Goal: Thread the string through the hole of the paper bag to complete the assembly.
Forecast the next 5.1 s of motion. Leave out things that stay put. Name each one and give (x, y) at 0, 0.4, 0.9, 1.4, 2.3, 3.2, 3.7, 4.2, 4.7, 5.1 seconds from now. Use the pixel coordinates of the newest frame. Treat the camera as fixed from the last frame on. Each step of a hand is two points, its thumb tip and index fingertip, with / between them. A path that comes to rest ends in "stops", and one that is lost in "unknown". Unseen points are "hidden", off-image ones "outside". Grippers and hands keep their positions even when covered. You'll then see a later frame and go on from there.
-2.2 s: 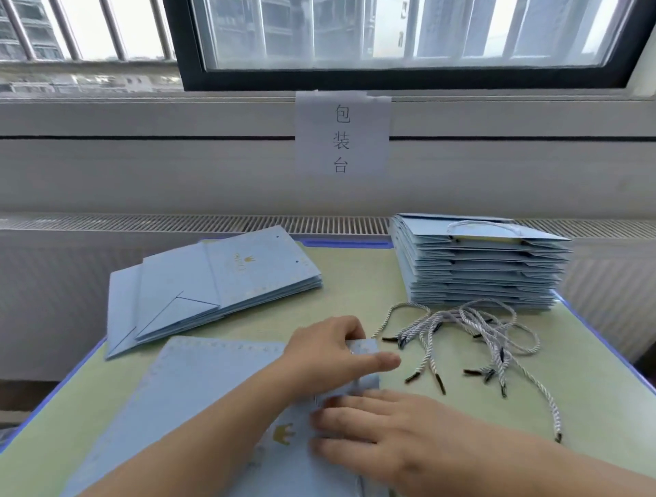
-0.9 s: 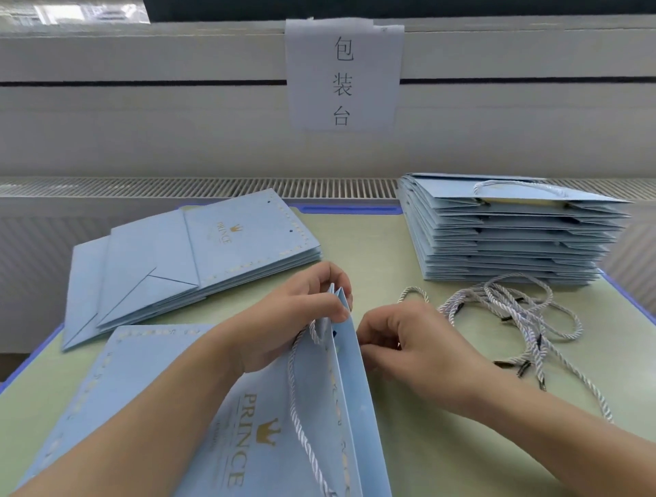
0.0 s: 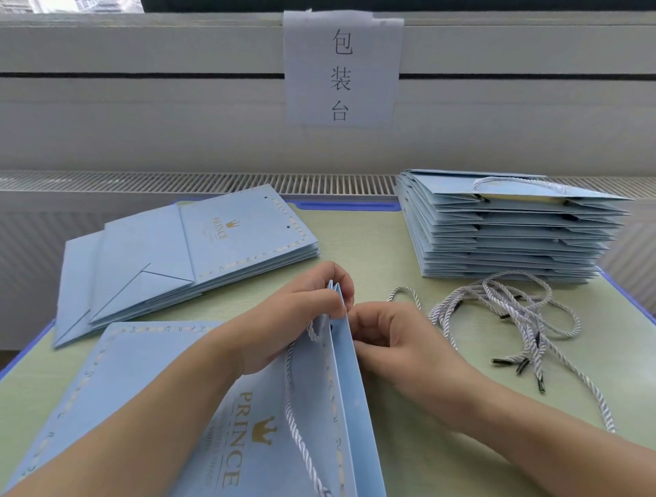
white twisted cord with black tips: (407, 292) (397, 302) (387, 320) (378, 336) (436, 294) (386, 338) (401, 332) (401, 350) (369, 339) (401, 357)
left hand: (347, 321)/(356, 302) (333, 310)/(353, 291) (337, 311)/(354, 296) (334, 308)/(350, 291) (331, 308)/(347, 292) (319, 297)/(329, 281) (309, 293)/(322, 274) (310, 293)/(320, 273) (311, 295)/(322, 275) (305, 299)/(317, 272)
right hand: (333, 347)/(319, 344) (339, 356)/(335, 345) (319, 349)/(310, 347) (376, 299)/(360, 294) (467, 286)/(446, 278) (425, 316)/(397, 350) (351, 441)/(362, 450) (334, 450)/(324, 463) (359, 442)/(351, 403) (356, 458)/(323, 437)

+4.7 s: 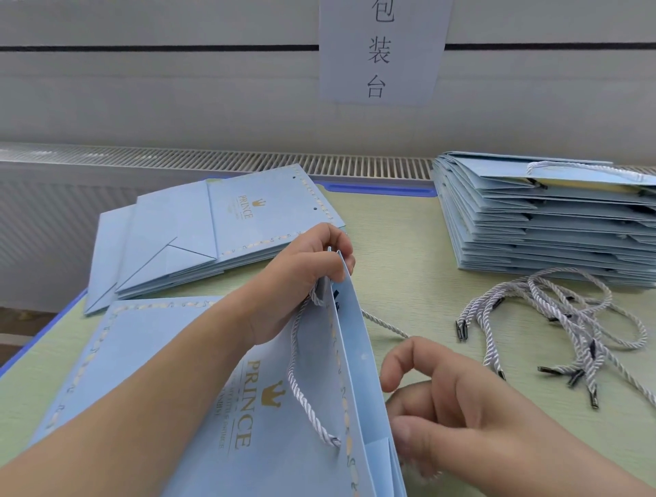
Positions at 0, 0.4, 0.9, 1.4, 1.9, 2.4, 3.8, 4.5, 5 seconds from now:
light blue paper gift bag: (220, 403) (220, 408) (224, 410) (226, 410) (215, 406) (219, 407) (218, 413) (202, 429) hidden
white twisted cord with black tips: (400, 333) (438, 356) (457, 361) (457, 365) (411, 332) (433, 398) (487, 357) hidden hidden
left hand: (337, 281)/(350, 260) (331, 284)/(345, 257) (329, 289)/(345, 258) (329, 287)/(343, 258) (331, 280)/(339, 255) (332, 280)/(343, 259) (379, 280)/(371, 272) (411, 191)/(390, 190) (439, 143)/(385, 21)
right hand: (385, 444)/(377, 400) (382, 463)/(346, 435) (355, 445)/(346, 463) (351, 427)/(348, 451) (382, 424)/(374, 426) (384, 390)/(376, 400) (448, 295)/(430, 297) (365, 362)/(341, 354) outside/(644, 84)

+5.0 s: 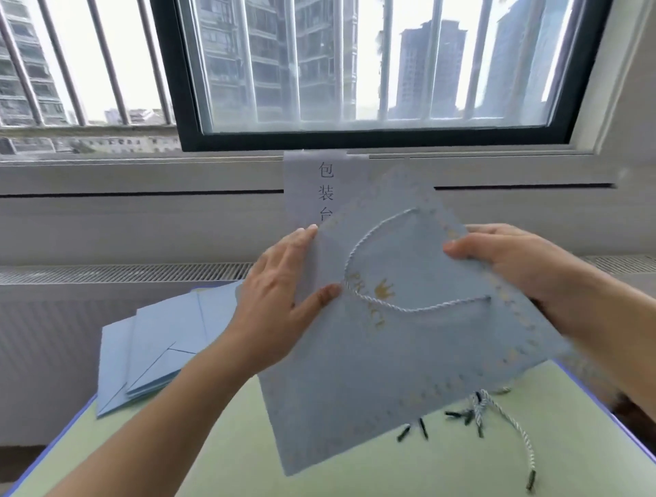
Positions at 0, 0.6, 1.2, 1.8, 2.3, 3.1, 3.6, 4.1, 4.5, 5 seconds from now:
light blue paper gift bag: (395, 323) (440, 160) (454, 264) (447, 267) stops
light blue paper gift bag: (205, 328) (205, 328) (205, 328) (205, 328) (205, 328) (203, 336) (259, 417) (227, 468) (226, 453) (233, 449)
white twisted cord with black tips: hidden hidden hidden hidden hidden hidden hidden hidden (398, 374) (415, 353)
left hand: (341, 284)/(315, 221) (398, 170)/(412, 190) (426, 255)/(423, 264) (429, 273)/(425, 251) (421, 265)/(409, 250) (282, 325)/(260, 345) (334, 326)/(328, 301) (362, 378)/(341, 372) (340, 379)/(337, 376) (338, 378)/(342, 373)
right hand: (430, 254)/(413, 261) (479, 151)/(464, 162) (446, 277)/(430, 264) (435, 261)/(430, 251) (436, 243)/(438, 231) (328, 314)/(329, 340) (348, 380)/(329, 361) (378, 378)/(378, 387) (390, 377)/(375, 381) (387, 325)/(378, 326)

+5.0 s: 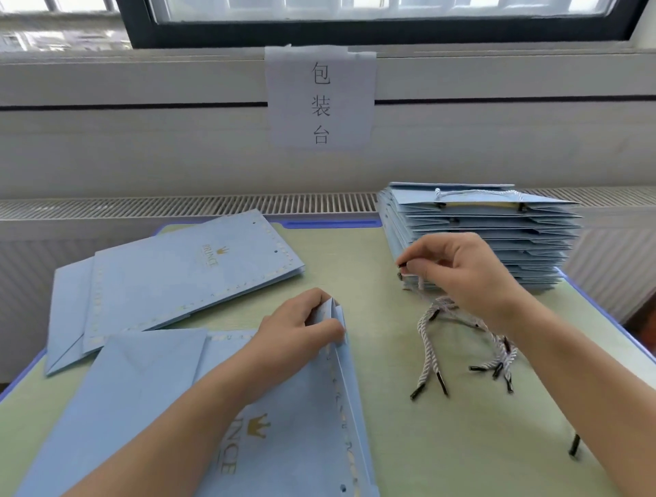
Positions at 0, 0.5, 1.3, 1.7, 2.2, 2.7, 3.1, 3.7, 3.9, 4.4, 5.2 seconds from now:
light blue paper gift bag: (210, 418) (209, 416) (204, 420) (202, 427) (200, 426) (198, 430) (197, 431) (200, 429) (199, 429) (196, 432) (193, 435)
white twisted cord with black tips: (436, 299) (500, 234) (445, 308) (404, 295) (398, 298) (396, 297) (379, 358) (397, 298) (376, 338) (411, 299) (405, 326)
left hand: (340, 331)/(344, 323) (340, 332)/(344, 322) (327, 324)/(341, 313) (318, 319)/(336, 305) (321, 319)/(338, 303) (314, 315)/(336, 298) (319, 315)/(336, 300) (313, 313)/(335, 295) (313, 314)/(335, 298) (314, 316)/(343, 303) (312, 315)/(336, 303)
right hand: (401, 266)/(391, 267) (489, 76)/(489, 64) (348, 334)/(352, 341) (340, 342)/(343, 358) (334, 346)/(340, 342) (313, 353)/(307, 360) (318, 335)/(314, 340) (336, 351)/(317, 304) (372, 328)/(343, 308) (424, 303)/(409, 283) (431, 270)/(416, 290)

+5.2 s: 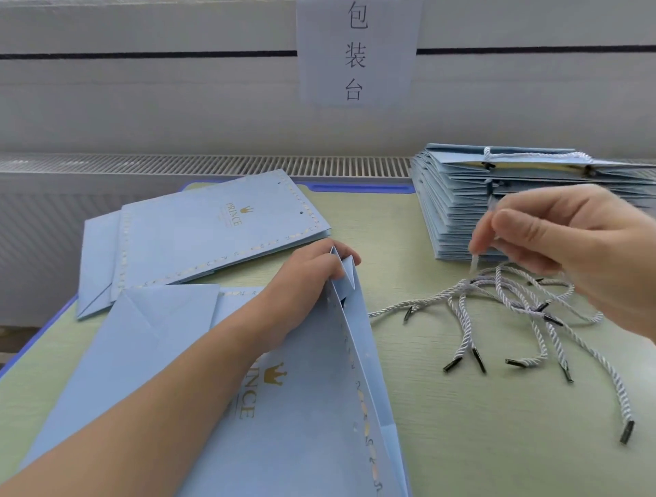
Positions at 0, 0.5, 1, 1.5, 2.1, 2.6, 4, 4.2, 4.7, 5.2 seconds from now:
white twisted cord with black tips: (451, 292) (432, 306) (417, 325) (417, 328) (430, 341) (407, 334) (399, 341) (401, 341) (404, 340) (420, 450)
left hand: (340, 277)/(366, 268) (339, 278)/(370, 267) (339, 278)/(368, 267) (335, 275)/(367, 264) (329, 268)/(360, 259) (328, 266)/(359, 257) (323, 276)/(354, 257) (314, 279)/(348, 252) (316, 282)/(343, 253) (335, 272)/(350, 256)
right hand: (492, 228)/(465, 254) (391, 379)/(412, 394) (384, 403)/(375, 418) (371, 397)/(335, 412) (356, 392)/(327, 391) (342, 413)/(324, 405) (356, 412)/(347, 308) (359, 417)/(332, 344) (353, 403)/(316, 413) (345, 402)/(328, 409)

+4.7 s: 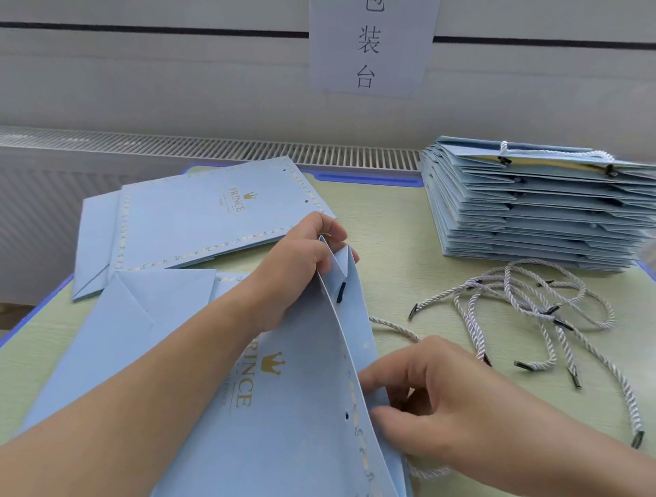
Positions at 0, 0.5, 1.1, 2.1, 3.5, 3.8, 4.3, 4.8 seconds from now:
light blue paper gift bag: (215, 375) (214, 373) (213, 371) (211, 371) (277, 358) (307, 350) (248, 390) (237, 386)
white twisted cord with black tips: (412, 337) (424, 451) (435, 364) (469, 325) (428, 255) (410, 272) (375, 332) (360, 338)
white twisted cord with black tips: hidden hidden hidden hidden hidden hidden (476, 334) (461, 351)
left hand: (320, 273)/(349, 244) (341, 264)/(356, 248) (332, 259)/(350, 242) (324, 258)/(347, 236) outside/(531, 464) (402, 236)/(393, 220) (433, 278)/(404, 260) (377, 295)/(392, 267)
right hand: (356, 399)/(317, 408) (346, 398)/(328, 404) (376, 355)/(349, 361) (460, 299)/(414, 268) (408, 294)/(389, 260) (412, 281)/(447, 211) (445, 296)/(412, 300) (424, 389)/(426, 390)

